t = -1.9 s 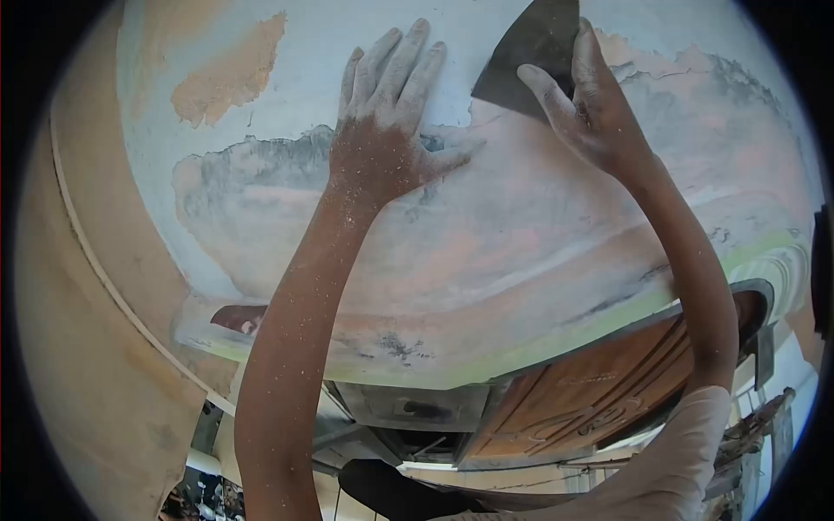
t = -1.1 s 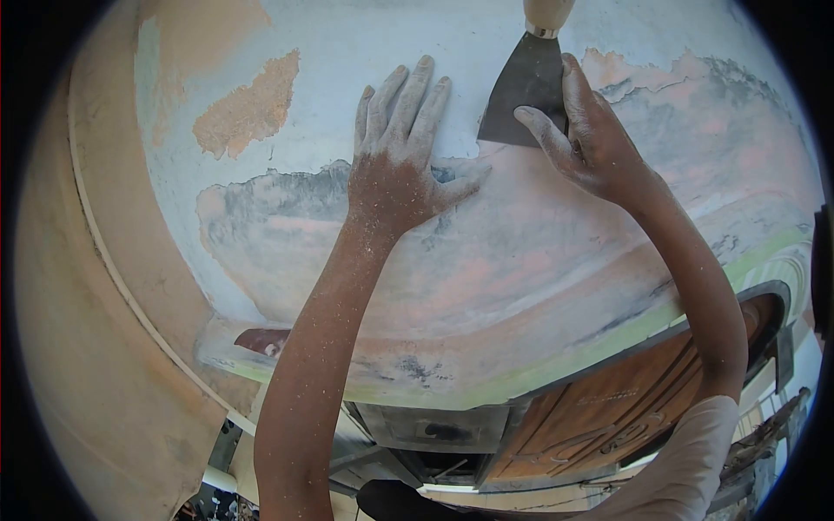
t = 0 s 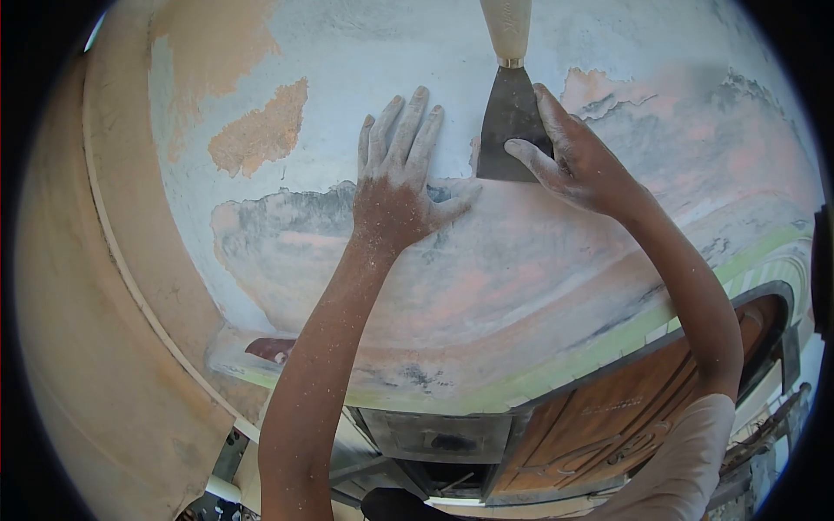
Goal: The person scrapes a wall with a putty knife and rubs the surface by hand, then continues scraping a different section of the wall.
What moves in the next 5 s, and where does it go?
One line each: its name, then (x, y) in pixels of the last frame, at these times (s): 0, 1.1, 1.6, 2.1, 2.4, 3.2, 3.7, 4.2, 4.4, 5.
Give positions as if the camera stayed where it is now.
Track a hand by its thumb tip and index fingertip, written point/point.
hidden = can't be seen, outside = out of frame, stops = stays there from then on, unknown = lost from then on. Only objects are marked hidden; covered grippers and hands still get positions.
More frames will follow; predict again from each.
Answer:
putty knife with cream handle: (511, 99) (597, 38) (615, 19) (672, 21) (659, 10) (634, 38) (636, 34) (641, 37) stops
left hand: (471, 186)/(439, 111) (502, 310)/(532, 229) (486, 241)/(492, 161) (432, 314)/(460, 266) (401, 297)/(426, 251) (499, 169)/(495, 105) (493, 167)/(493, 103) (491, 169)/(492, 105) unknown
right hand: (513, 148)/(525, 81) (590, 73)/(613, 32) (608, 58)/(614, 8) (635, 47)/(648, 6) (642, 27)/outside (615, 63)/(626, 25) (619, 54)/(642, 21) (618, 59)/(636, 31) (619, 57)/(638, 28) (612, 62)/(627, 29)

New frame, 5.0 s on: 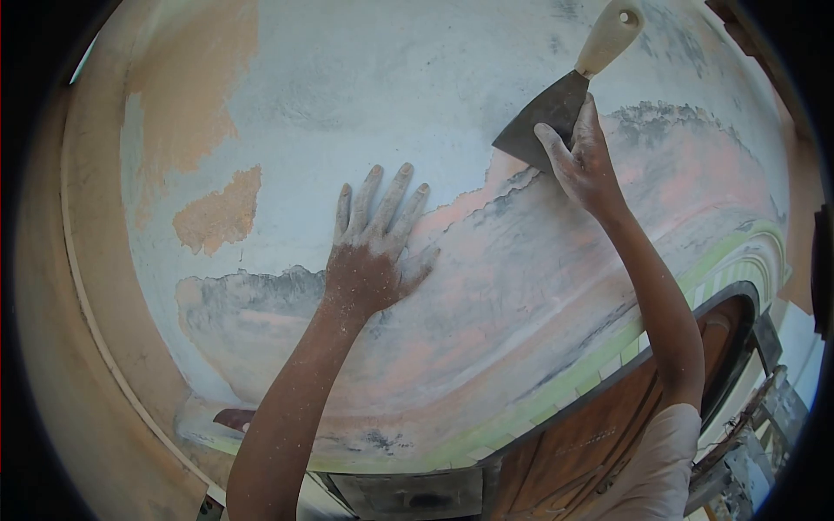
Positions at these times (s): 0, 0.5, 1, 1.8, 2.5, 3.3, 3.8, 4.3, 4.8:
putty knife with cream handle: (563, 96) (543, 118) (547, 112) (539, 120) (563, 101) (553, 108) (563, 97) (572, 94) (561, 100)
right hand: (532, 132)/(549, 94) (532, 139)/(546, 94) (526, 145)/(539, 101) (524, 149)/(541, 101) (541, 128)/(555, 87) (534, 133)/(544, 96) (536, 128)/(549, 89) (548, 117)/(558, 84) (545, 123)/(555, 91)

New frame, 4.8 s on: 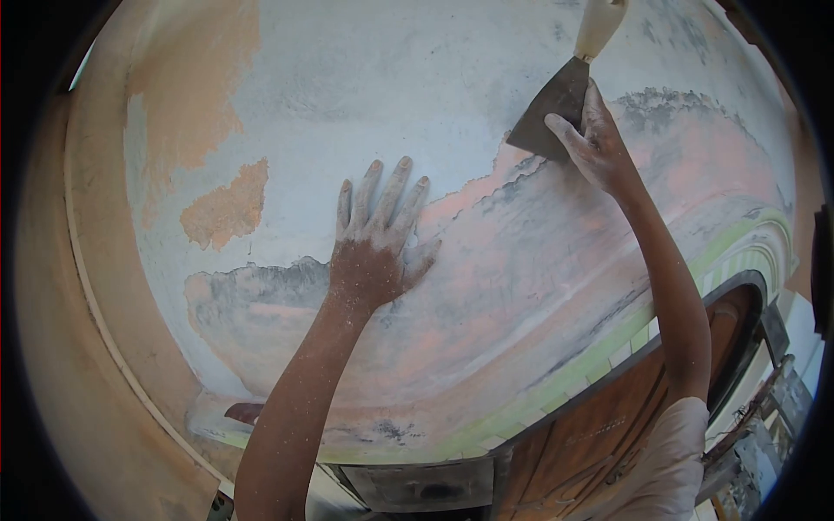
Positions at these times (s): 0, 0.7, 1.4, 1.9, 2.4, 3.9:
putty knife with cream handle: (566, 86) (568, 93) (569, 96) (576, 91) (577, 88) (586, 87)

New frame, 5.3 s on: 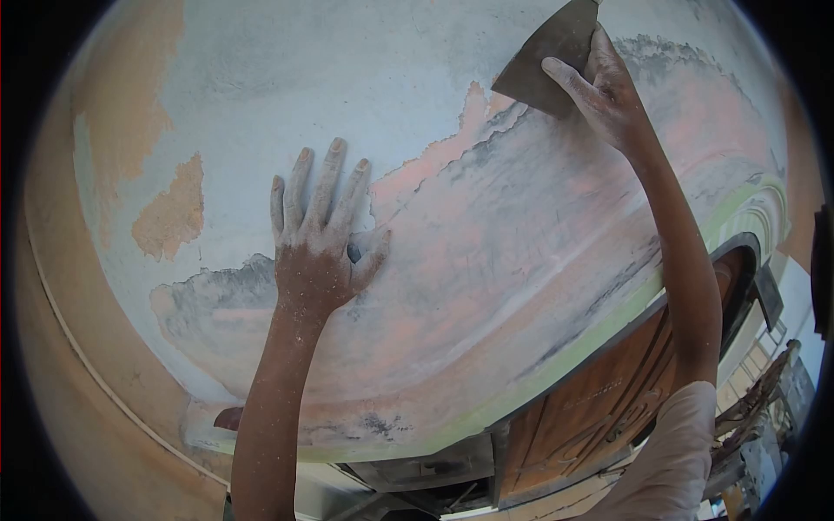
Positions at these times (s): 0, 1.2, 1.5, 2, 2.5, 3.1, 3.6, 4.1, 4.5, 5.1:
putty knife with cream handle: (567, 30) (571, 24) (566, 33) (558, 38) (566, 26) (563, 32) (571, 22) (582, 22) (549, 40) (748, 60)
right hand: (547, 61)/(551, 20) (546, 58)/(552, 19) (546, 56)/(556, 23) (542, 57)/(554, 22) (545, 54)/(557, 18) (543, 59)/(552, 18) (546, 50)/(558, 14) (554, 48)/(566, 14) (542, 61)/(544, 21) (720, 43)/(745, 45)

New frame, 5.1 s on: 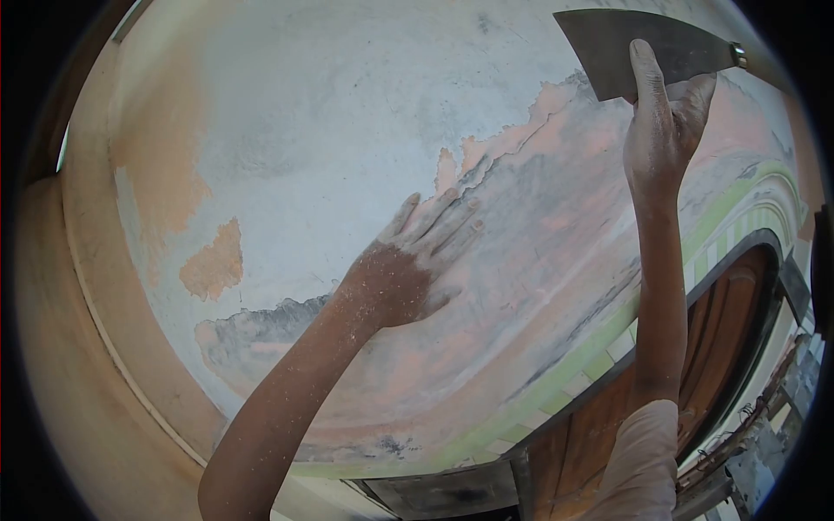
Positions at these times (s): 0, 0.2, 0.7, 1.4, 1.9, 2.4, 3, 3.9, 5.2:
putty knife with cream handle: (678, 49) (652, 48) (589, 116) (541, 234) (540, 254) (540, 263) (532, 279) (533, 281) (484, 289)
left hand: (458, 288)/(472, 219) (459, 213)/(439, 138) (424, 376)/(444, 339) (386, 436)/(382, 400) (384, 440)/(380, 406) (384, 436)/(379, 408) (388, 441)/(381, 410) (410, 479)/(405, 429) (415, 421)/(409, 387)
right hand: (639, 47)/(675, 33) (611, 55)/(647, 31) (548, 142)/(578, 78) (525, 255)/(542, 199) (531, 274)/(538, 238) (543, 276)/(550, 250) (522, 287)/(527, 270) (496, 280)/(503, 263) (503, 290)/(474, 256)

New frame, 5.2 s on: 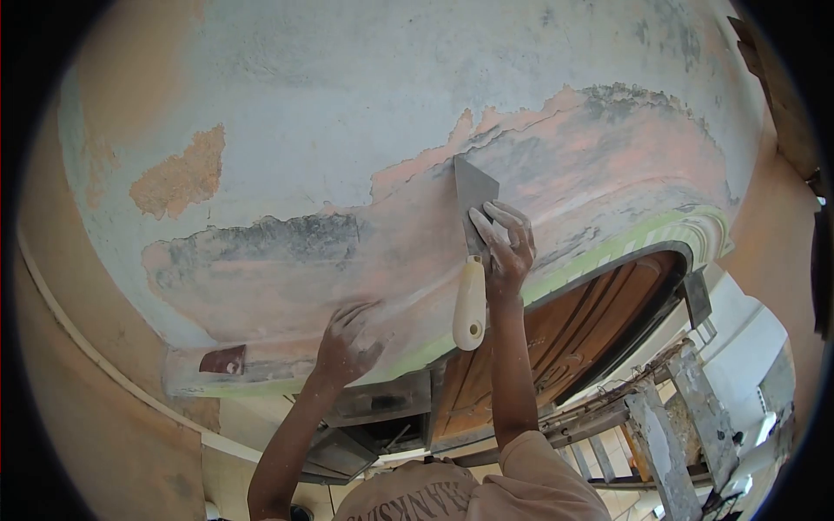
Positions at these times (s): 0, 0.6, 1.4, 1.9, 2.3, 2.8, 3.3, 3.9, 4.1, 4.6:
putty knife with cream handle: (474, 237) (455, 237) (472, 219) (478, 219) (484, 214) (480, 219) (487, 215) (498, 214) stops
left hand: (388, 337)/(383, 306) (460, 183)/(447, 194) (458, 166)/(453, 190) (461, 159)/(460, 188) (463, 154)/(463, 189) (462, 156)/(454, 190) (465, 149)/(458, 184) (479, 153)/(478, 188) (484, 151)/(482, 185) (486, 148)/(474, 181)
right hand: (485, 239)/(476, 211) (469, 243)/(460, 215) (476, 265)/(478, 227) (492, 263)/(484, 230) (500, 261)/(491, 228) (493, 257)/(487, 222) (498, 261)/(492, 225) (515, 257)/(504, 220) stops

